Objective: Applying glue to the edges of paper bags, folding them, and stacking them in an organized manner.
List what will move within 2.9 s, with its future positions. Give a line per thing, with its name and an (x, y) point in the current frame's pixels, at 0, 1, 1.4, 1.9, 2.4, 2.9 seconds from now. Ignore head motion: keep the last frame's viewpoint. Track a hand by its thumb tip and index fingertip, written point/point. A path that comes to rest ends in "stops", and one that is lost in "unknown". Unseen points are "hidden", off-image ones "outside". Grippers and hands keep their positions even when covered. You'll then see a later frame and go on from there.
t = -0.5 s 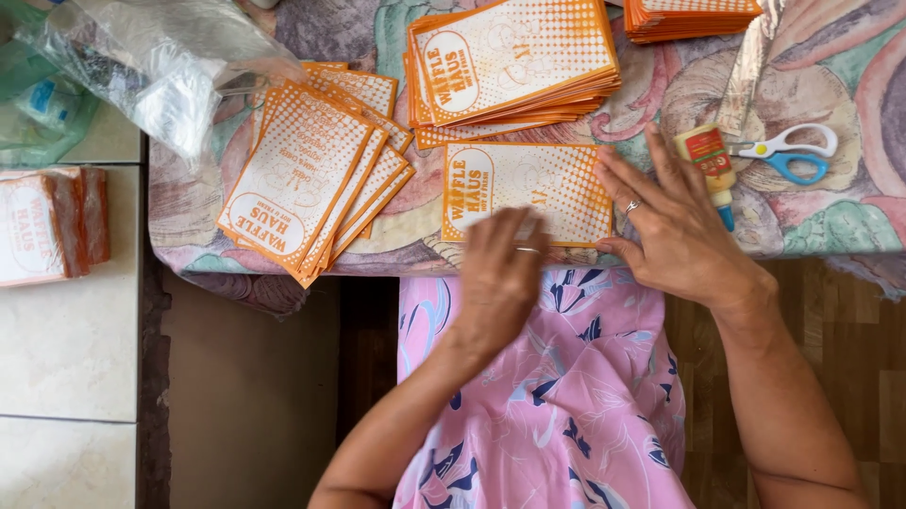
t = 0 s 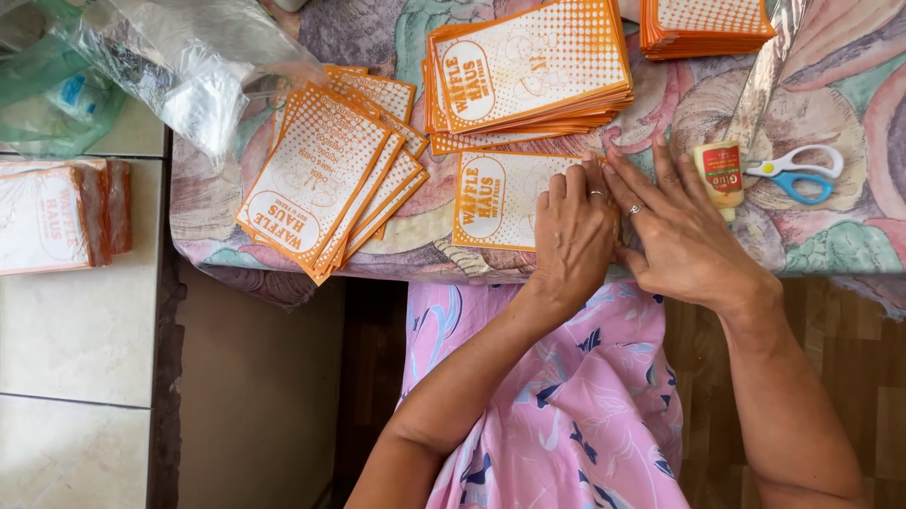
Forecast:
orange and white Waffle Haus paper bag: (532, 202) (533, 186) (539, 194) (524, 228) (329, 172) (329, 172)
orange and white Waffle Haus paper bag: (529, 62) (529, 62) (529, 62) (527, 64) (551, 168) (560, 180)
left hand: (598, 200)/(587, 156) (587, 240)/(531, 138) (558, 286)/(525, 151) (492, 228)/(496, 226) (443, 185)/(424, 148) (525, 194)/(523, 201)
right hand: (616, 250)/(605, 168) (598, 247)/(604, 152) (607, 177)/(609, 127) (586, 92)/(564, 79) (617, 190)/(595, 187) (615, 206)/(622, 183)

